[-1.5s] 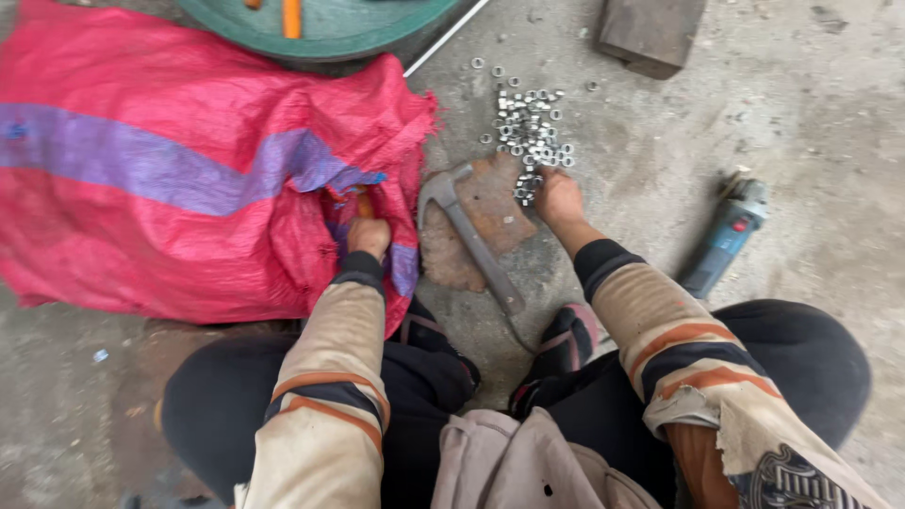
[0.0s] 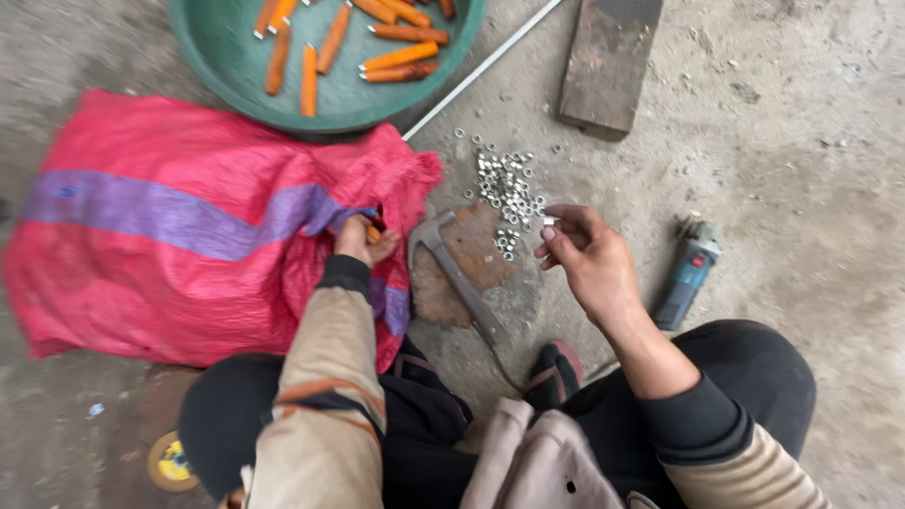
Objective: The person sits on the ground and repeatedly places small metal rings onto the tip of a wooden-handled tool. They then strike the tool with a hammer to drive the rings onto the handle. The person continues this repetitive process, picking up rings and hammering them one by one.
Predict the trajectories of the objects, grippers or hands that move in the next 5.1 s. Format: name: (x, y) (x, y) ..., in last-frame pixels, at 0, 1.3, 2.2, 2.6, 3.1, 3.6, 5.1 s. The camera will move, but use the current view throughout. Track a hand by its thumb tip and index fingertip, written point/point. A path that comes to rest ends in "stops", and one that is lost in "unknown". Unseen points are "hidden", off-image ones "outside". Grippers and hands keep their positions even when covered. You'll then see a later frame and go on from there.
claw hammer: (452, 271) (452, 271) (467, 286) (512, 235) (490, 271) (484, 276) (497, 269)
orange-brown wooden handle: (372, 233) (487, 278) (430, 238) (433, 226) (479, 238) (475, 237) hidden
small metal ring: (549, 222) (533, 272) (430, 215) (430, 206) hidden hidden hidden
left hand: (366, 214)/(375, 216) (473, 302)/(460, 274) (459, 239)/(444, 226) (460, 223)/(449, 226) (490, 238)/(486, 224) (490, 235)/(487, 227) (488, 230)/(464, 208)
right hand: (547, 224)/(546, 206) (535, 286)/(529, 262) (465, 301)/(485, 260) (521, 264)/(533, 262) (512, 310)/(535, 295) (499, 303)/(527, 289) (505, 297)/(530, 293)

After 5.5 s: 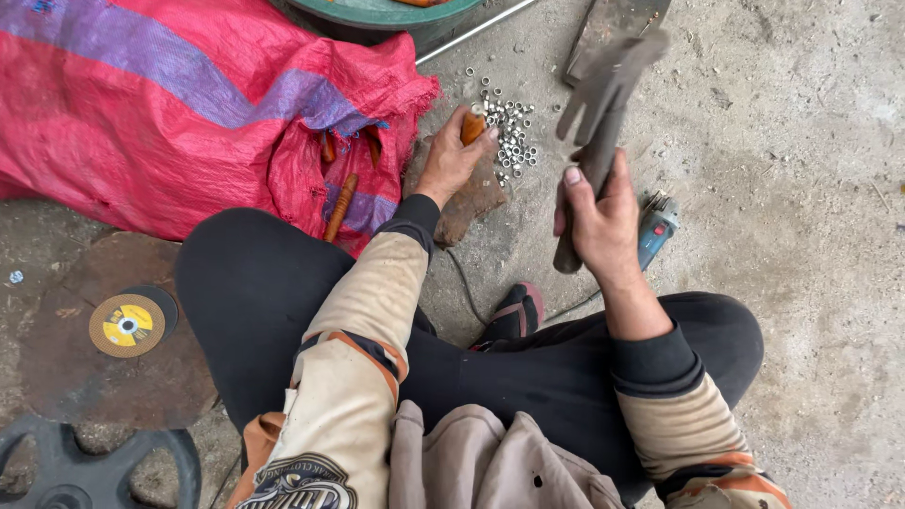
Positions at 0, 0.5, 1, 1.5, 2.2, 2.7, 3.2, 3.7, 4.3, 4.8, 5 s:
claw hammer: (600, 146) (558, 151) (532, 160) (510, 173) (554, 163) (505, 182) (503, 178) (598, 156) (595, 154) (540, 157) (520, 169)
orange-brown wooden handle: (472, 127) (481, 151) (482, 152) (481, 143) (479, 129) (483, 127) (487, 125) (492, 122) (481, 117) (472, 137) (478, 146)
small metal ring: (478, 109) (491, 141) (492, 142) (488, 132) (481, 115) (487, 95) (493, 71) (501, 42) (487, 104) hidden hidden
left hand: (497, 132)/(481, 117) (500, 156)/(496, 147) (499, 160)/(498, 137) (498, 152)/(499, 129) (506, 130)/(489, 127) (498, 157)/(499, 135) (491, 156)/(491, 126) (505, 88)/(499, 86) (511, 118)/(499, 117) (492, 147)/(489, 141) (489, 149)/(488, 134)
right hand: (570, 168)/(575, 164) (541, 190)/(560, 191) (521, 184)/(546, 191) (512, 186)/(540, 187) (542, 168)/(549, 192) (500, 197)/(529, 200) (493, 189)/(522, 191) (577, 141)/(566, 171) (563, 159)/(567, 178) (519, 184)/(548, 185) (504, 185)/(532, 189)

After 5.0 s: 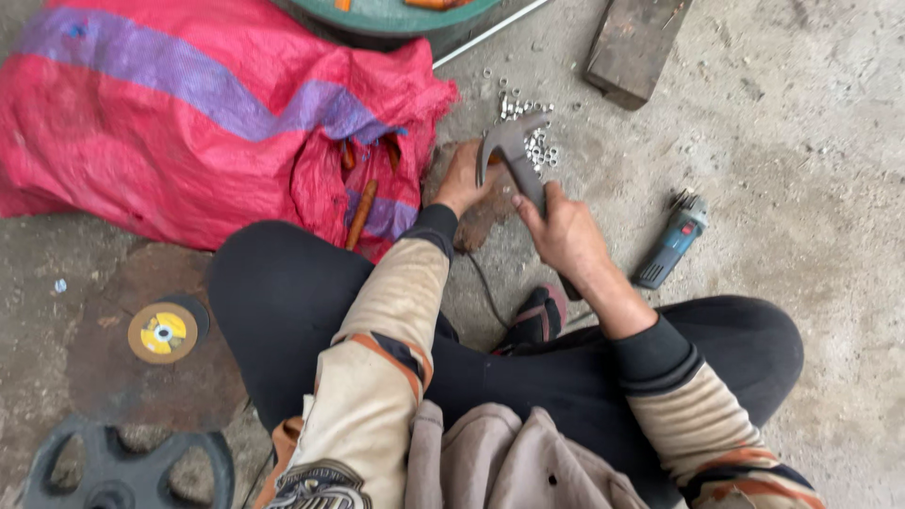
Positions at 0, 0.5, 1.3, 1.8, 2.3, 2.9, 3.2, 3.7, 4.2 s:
claw hammer: (527, 181) (526, 175) (572, 194) (529, 219) (475, 214) (489, 187) stops
orange-brown wooden handle: (492, 160) (491, 154) (489, 153) (456, 167) outside hidden hidden hidden hidden
small metal ring: hidden hidden (490, 88) (442, 105) hidden hidden hidden hidden hidden
red-orange wooden handle: (348, 157) (348, 157) (348, 157) (348, 157) (348, 157) (348, 157) (348, 157) (372, 149) (401, 139)
small metal ring: hidden hidden hidden hidden hidden hidden hidden (589, 88) (582, 113)
left hand: (503, 162)/(502, 147) (501, 159)/(495, 148) (509, 121)/(496, 113) (454, 125)/(458, 129) (382, 15)/(395, 31) (382, 207)/(357, 222) (383, 217)/(375, 220) (331, 148)/(338, 150) (409, 148)/(424, 155)
right hand: (516, 196)/(546, 199) (517, 197)/(541, 199) (557, 168)/(550, 196) (508, 210)/(522, 218) (458, 231)/(479, 214) (553, 180)/(561, 177) (538, 181)/(554, 171) (596, 99)/(592, 99) (576, 116)/(569, 103)

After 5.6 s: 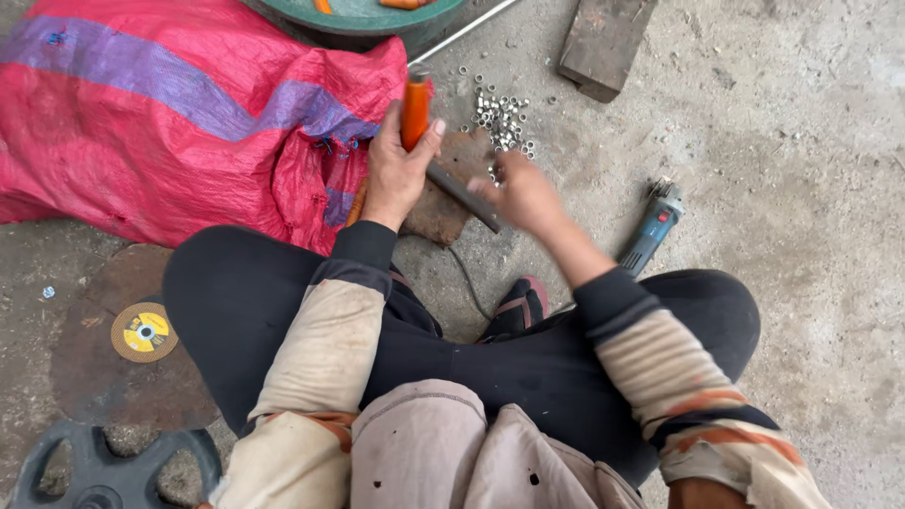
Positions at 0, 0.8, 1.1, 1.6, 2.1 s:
claw hammer: (450, 187) (529, 124) (507, 129) (497, 163) (485, 165)
red-orange wooden handle: (414, 115) (444, 144) (452, 148) stops
small metal ring: (419, 75) (449, 134) (460, 139) (464, 148) hidden
left hand: (444, 124)/(432, 113) (467, 142)/(459, 143) (473, 148)/(463, 148) (472, 158)/(466, 144) (476, 155)/(471, 145)
right hand: (471, 187)/(496, 158) (517, 175)/(523, 155) (521, 182)/(535, 184) (498, 201)/(522, 199) (494, 200)/(523, 200)

